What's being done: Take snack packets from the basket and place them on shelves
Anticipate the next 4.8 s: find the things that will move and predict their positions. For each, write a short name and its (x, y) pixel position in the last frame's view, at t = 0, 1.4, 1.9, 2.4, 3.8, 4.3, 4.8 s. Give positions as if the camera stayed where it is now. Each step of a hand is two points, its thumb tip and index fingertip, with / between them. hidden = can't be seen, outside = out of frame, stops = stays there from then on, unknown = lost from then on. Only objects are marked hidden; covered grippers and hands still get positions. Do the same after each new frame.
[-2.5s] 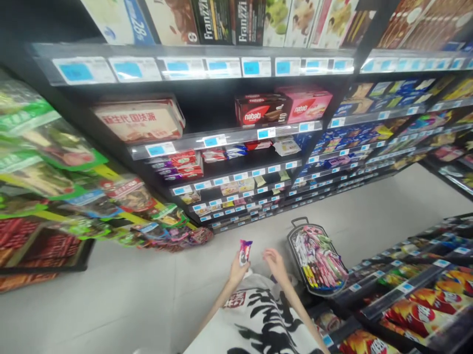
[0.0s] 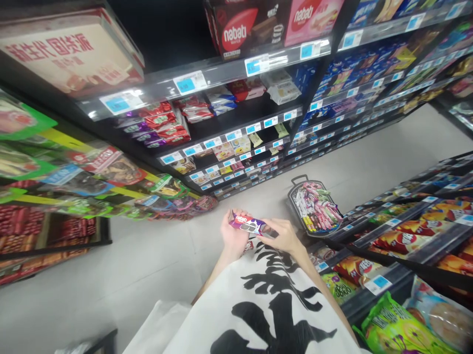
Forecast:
purple and pink Nabati wafer packets: (248, 223) (250, 223) (259, 218) (259, 218) (255, 215) (265, 214) (262, 214)
left hand: (232, 209)/(234, 215) (233, 205)/(235, 214) (248, 211)/(246, 202) (243, 208)/(244, 200) (239, 203)/(239, 200) (250, 207)/(249, 204) (248, 207)/(244, 202)
right hand: (259, 236)/(258, 221) (260, 234)/(260, 217) (269, 228)/(269, 214) (273, 223)/(270, 215) (269, 219)/(272, 215) (281, 215)/(287, 217) (280, 215)/(285, 218)

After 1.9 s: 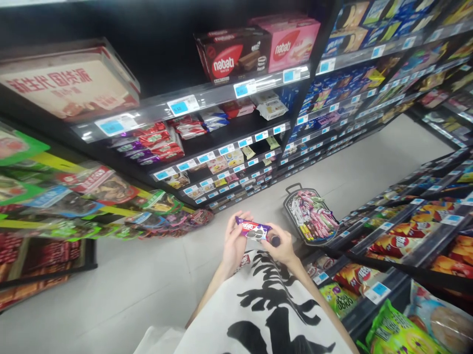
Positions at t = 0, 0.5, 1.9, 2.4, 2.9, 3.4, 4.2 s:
left hand: (242, 224)/(240, 214) (237, 221)/(238, 213) (233, 217)/(233, 213) (245, 219)/(243, 216) (242, 219)/(238, 215) (245, 221)/(243, 216) (257, 225)/(255, 224)
right hand: (264, 240)/(263, 225) (268, 235)/(265, 227) (263, 231)/(267, 226) (275, 226)/(281, 227) (274, 226)/(279, 229) (279, 223)/(283, 228) (269, 236)/(270, 219)

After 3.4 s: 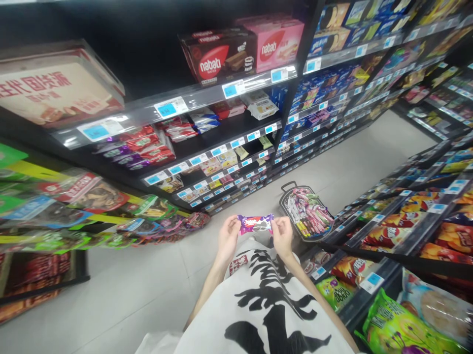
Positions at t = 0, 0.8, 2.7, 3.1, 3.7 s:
purple and pink Nabati wafer packets: (256, 224) (256, 229) (292, 237) (286, 237) (288, 233)
left hand: (240, 221)/(238, 217) (252, 224)/(251, 224) (261, 182)/(262, 180) stops
right hand: (273, 221)/(278, 226) (265, 234)/(265, 218) (287, 230)/(287, 238) (282, 231)/(283, 239) (283, 227)/(285, 235)

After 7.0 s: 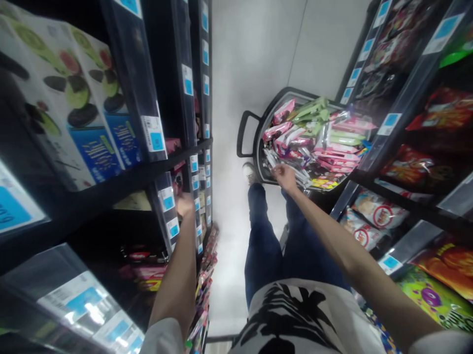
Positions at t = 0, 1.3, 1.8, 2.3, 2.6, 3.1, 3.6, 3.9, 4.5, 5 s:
purple and pink Nabati wafer packets: hidden (313, 217) outside hidden hidden hidden hidden hidden hidden hidden
right hand: (278, 172)/(274, 170) (319, 230)/(318, 225) outside unknown

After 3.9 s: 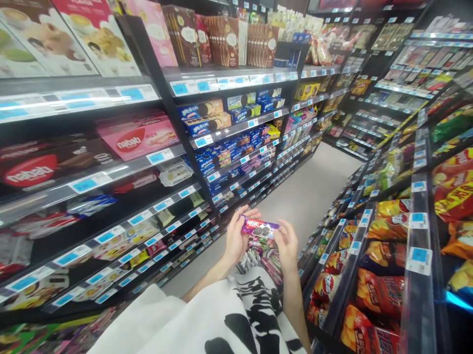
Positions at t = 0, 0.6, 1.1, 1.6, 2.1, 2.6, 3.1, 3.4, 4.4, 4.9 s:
left hand: (245, 214)/(247, 207) (240, 214)/(242, 208) (241, 216)/(244, 209) (250, 221)/(249, 220) (249, 221)/(247, 220) (253, 226)/(256, 221) (255, 231)/(256, 220) (255, 231)/(255, 220) (264, 242)/(264, 228) (265, 246)/(257, 230)
right hand: (274, 230)/(274, 223) (269, 232)/(272, 226) (269, 234)/(275, 228) (280, 230)/(286, 231) (280, 229)/(287, 234) (283, 228)/(282, 225) (284, 229)/(283, 225) (284, 228)/(284, 225) (276, 229)/(275, 228) (275, 229)/(275, 230)

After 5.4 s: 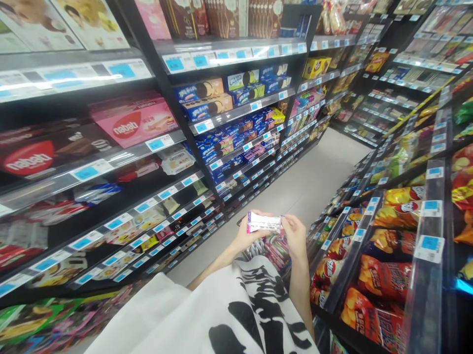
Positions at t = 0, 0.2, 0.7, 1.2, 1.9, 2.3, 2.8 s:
purple and pink Nabati wafer packets: (265, 223) (264, 223) (265, 222) (262, 225) (273, 215) stops
left hand: (269, 234)/(262, 217) (269, 234)/(262, 217) (269, 233)/(262, 217) (260, 215)/(272, 222) (260, 216)/(263, 206) (263, 222)/(261, 205) (264, 219)/(261, 204)

